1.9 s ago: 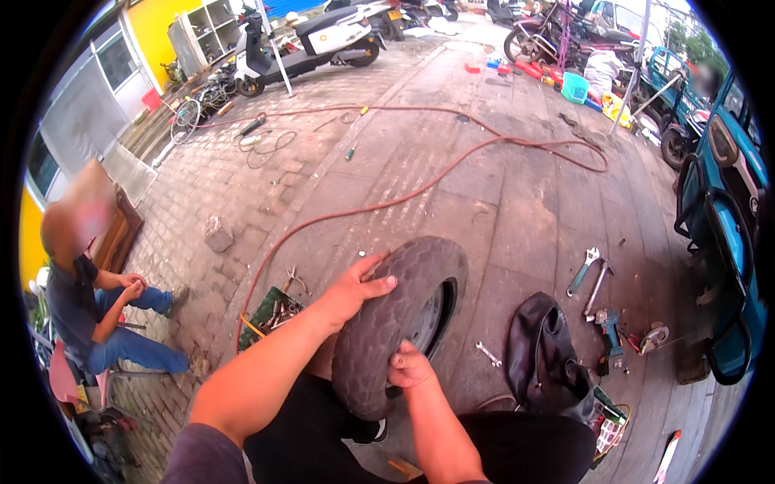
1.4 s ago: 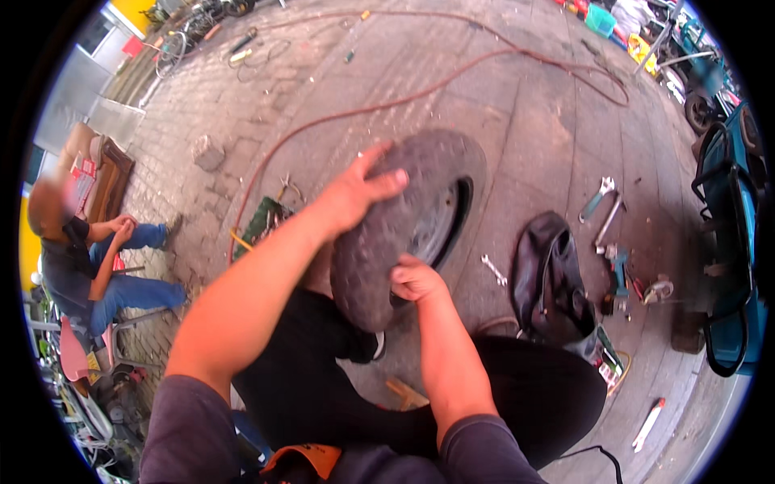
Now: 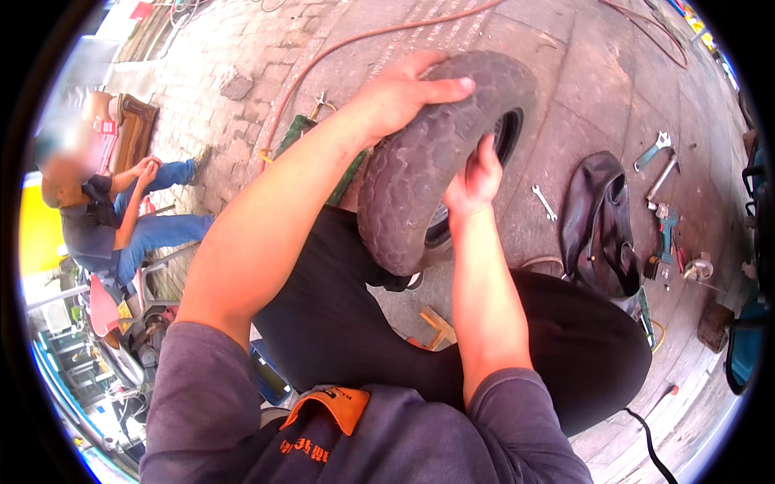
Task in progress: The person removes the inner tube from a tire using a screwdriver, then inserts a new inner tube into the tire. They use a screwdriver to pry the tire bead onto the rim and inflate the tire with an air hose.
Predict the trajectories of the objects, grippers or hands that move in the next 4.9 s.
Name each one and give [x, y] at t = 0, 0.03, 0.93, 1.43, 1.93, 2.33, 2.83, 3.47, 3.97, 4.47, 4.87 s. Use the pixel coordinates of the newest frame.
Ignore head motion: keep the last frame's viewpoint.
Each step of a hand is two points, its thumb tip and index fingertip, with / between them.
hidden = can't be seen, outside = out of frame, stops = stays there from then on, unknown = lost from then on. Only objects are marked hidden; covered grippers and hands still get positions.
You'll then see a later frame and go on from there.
small black tire on silver rim: [446, 161] [448, 162] [434, 154] [430, 153] [425, 145] [412, 147] [445, 142] [430, 145] [409, 132] [422, 150] [418, 155]
yellow-handled screwdriver: hidden hidden hidden hidden hidden hidden hidden [566, 298] [521, 289] [561, 272] [690, 197]
left hand: [471, 81]/[448, 63] [476, 81]/[452, 62] [447, 57]/[451, 67] [452, 60]/[441, 49] [412, 51]/[419, 59] [386, 45]/[398, 62] [444, 42]/[446, 59] [383, 37]/[401, 56] [353, 38]/[375, 50] [385, 50]/[403, 65] [390, 58]/[412, 76]
right hand: [495, 134]/[451, 105] [486, 149]/[440, 117] [425, 196]/[393, 169] [459, 144]/[424, 124] [410, 190]/[386, 187] [488, 174]/[480, 172] [489, 168]/[489, 165] [646, 256]/[637, 267] [513, 305]/[520, 304] [584, 282]/[573, 276] [695, 120]/[685, 125]

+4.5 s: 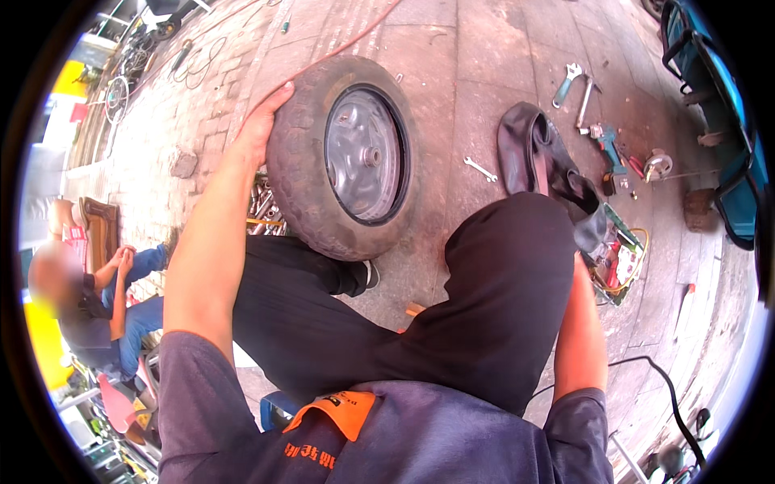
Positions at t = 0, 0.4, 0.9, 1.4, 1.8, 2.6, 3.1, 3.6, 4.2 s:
small black tire on silver rim: [346, 157] [344, 161] [408, 169] [435, 175] [428, 171] [406, 157] [416, 156] [408, 146] [355, 129]
yellow-handled screwdriver: [506, 210] [526, 55] [437, 121] [461, 105] [452, 105] [425, 108] [443, 104] [434, 99] [420, 158]
left hand: [291, 86]/[309, 94] [296, 91]/[319, 100] [382, 123]/[400, 133] [435, 158]/[430, 160] [426, 138]/[418, 146] [389, 126]/[388, 145] [392, 109]/[390, 116] [403, 103]/[386, 105] [338, 102]/[317, 84]
right hand: [546, 222]/[535, 222] [534, 12]/[528, 22] [425, 113]/[453, 121] [501, 120]/[512, 118] [487, 104]/[506, 108] [446, 139]/[483, 110] [468, 113]/[501, 105] [443, 86]/[455, 99] [423, 172]/[429, 167]

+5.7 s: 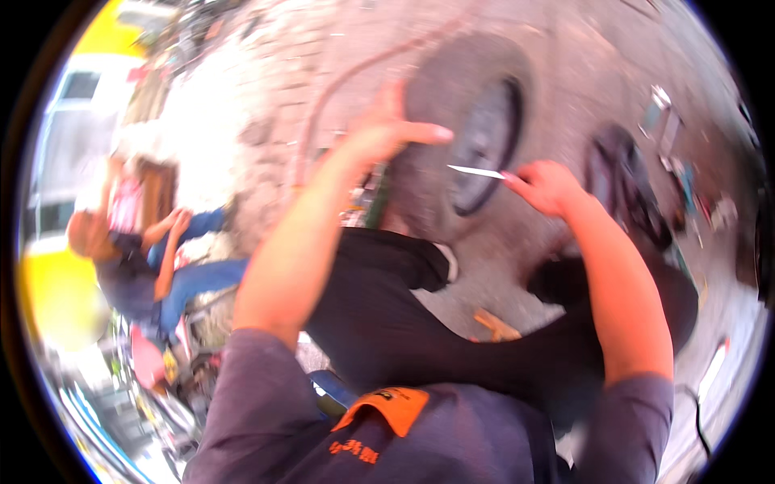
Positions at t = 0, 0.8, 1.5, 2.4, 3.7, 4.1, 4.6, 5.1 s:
small black tire on silver rim: [464, 136] [477, 135] [521, 107] [521, 158] [515, 160] stops
yellow-handled screwdriver: [499, 177] [518, 217] [591, 136] [535, 210] [527, 184] [541, 180] [486, 228] [478, 245]
left hand: [442, 136]/[404, 84] [489, 114]/[447, 73] [530, 52]/[498, 40] [484, 198]/[483, 219] [479, 188]/[453, 204] [479, 190]/[454, 204] [478, 196]/[455, 214] [475, 203]/[447, 219]
right hand: [505, 179]/[522, 188] [514, 225]/[502, 203] [589, 132]/[581, 124] [543, 224]/[547, 226] [534, 188]/[525, 187] [544, 182]/[536, 183] [473, 251]/[479, 241] [441, 281]/[455, 256]

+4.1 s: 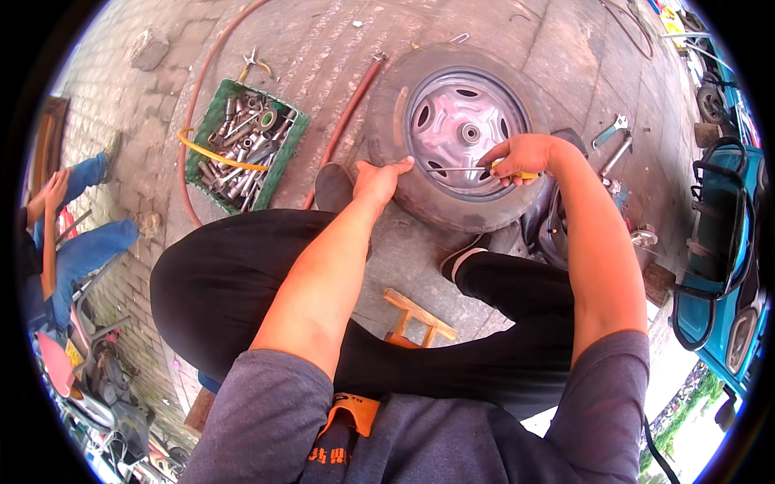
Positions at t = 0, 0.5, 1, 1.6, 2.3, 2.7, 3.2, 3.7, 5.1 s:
yellow-handled screwdriver: [490, 169] [411, 205] [393, 216] [385, 218] [396, 226] [437, 236] [467, 226] [477, 229] [384, 161]
black rubber inner tube: [551, 206] [551, 206] [551, 206] [551, 206] [551, 206] [551, 206] [551, 206] [551, 206] [536, 112]
left hand: [409, 160]/[372, 167] [403, 163]/[369, 177] [397, 168]/[359, 180] [388, 197]/[368, 195] [366, 145]/[353, 140] [408, 187]/[394, 192] [409, 185]/[394, 188] [408, 183]/[396, 180] [387, 125]/[412, 152]
right hand: [495, 175]/[481, 169] [394, 232]/[399, 217] [349, 255]/[365, 225] [354, 246]/[363, 236] [386, 260]/[386, 244] [448, 271]/[445, 235] [479, 254]/[478, 235] [489, 246]/[488, 231] [557, 130]/[549, 124]

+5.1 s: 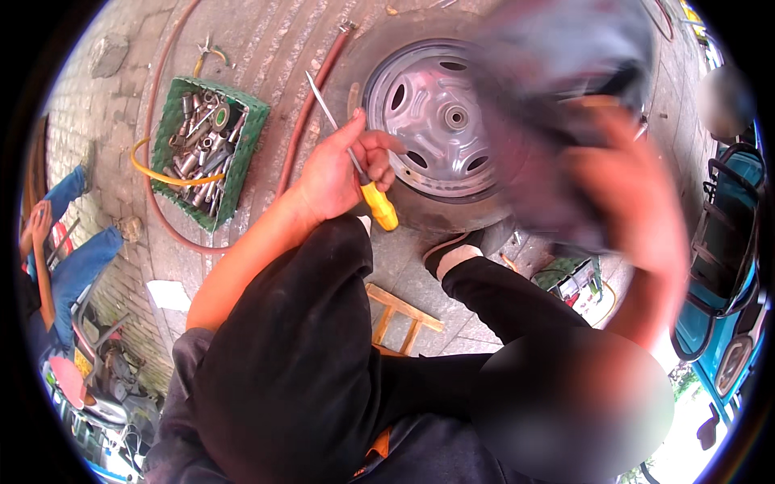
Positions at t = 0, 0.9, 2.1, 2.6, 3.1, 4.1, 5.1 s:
yellow-handled screwdriver: [356, 161] [368, 194] [383, 192] stops
black rubber inner tube: [559, 115] [451, 138] [440, 142] [436, 143] [435, 141] [431, 145] [432, 147]
left hand: [359, 114]/[391, 149] [396, 192]/[395, 204] [404, 181]/[406, 189] [402, 178]/[402, 180] [401, 179]/[402, 180] [403, 182]/[402, 192] [402, 173]/[399, 176]
right hand: [588, 151]/[574, 129] [395, 200]/[410, 200] [408, 190]/[400, 185] [409, 192]/[407, 188] [403, 188]/[413, 186] [404, 189]/[413, 189] [408, 184]/[421, 188]

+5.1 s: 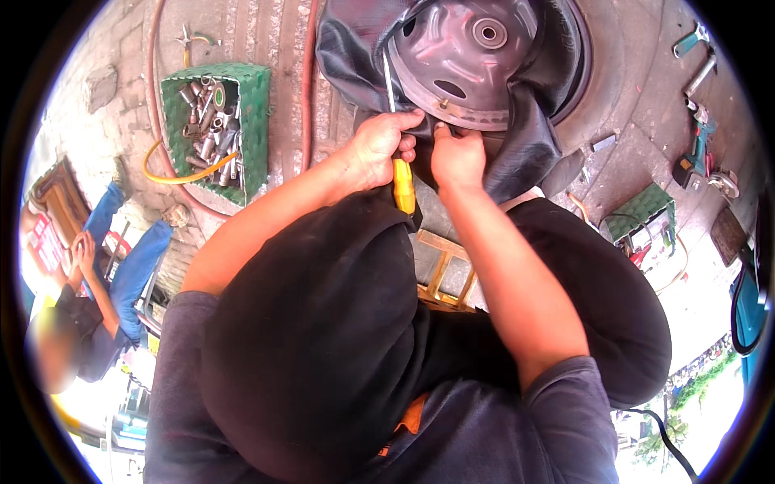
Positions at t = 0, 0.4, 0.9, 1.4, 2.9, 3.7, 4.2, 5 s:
small black tire on silver rim: [477, 51] [477, 51] [477, 51] [477, 51] [477, 51] [452, 47] [450, 154] [455, 58]
yellow-handled screwdriver: [397, 139] [400, 139] [399, 141] [400, 133] [398, 131] [278, 121] [422, 110] [582, 135]
black rubber inner tube: [451, 75] [457, 82] [455, 85] [457, 85] [461, 85] [447, 49] [474, 301] [457, 68]
left hand: [422, 112]/[419, 116] [426, 111]/[425, 116] [424, 114]/[422, 119] [422, 111]/[423, 119] [420, 104]/[424, 107] [262, 71]/[310, 86] unknown
right hand: [436, 122]/[453, 122] [458, 111]/[457, 91] [450, 109]/[451, 95] [456, 104]/[448, 94] [549, 118]/[570, 82] [459, 77]/[472, 27] [515, 360]/[549, 227] [570, 148]/[570, 136]

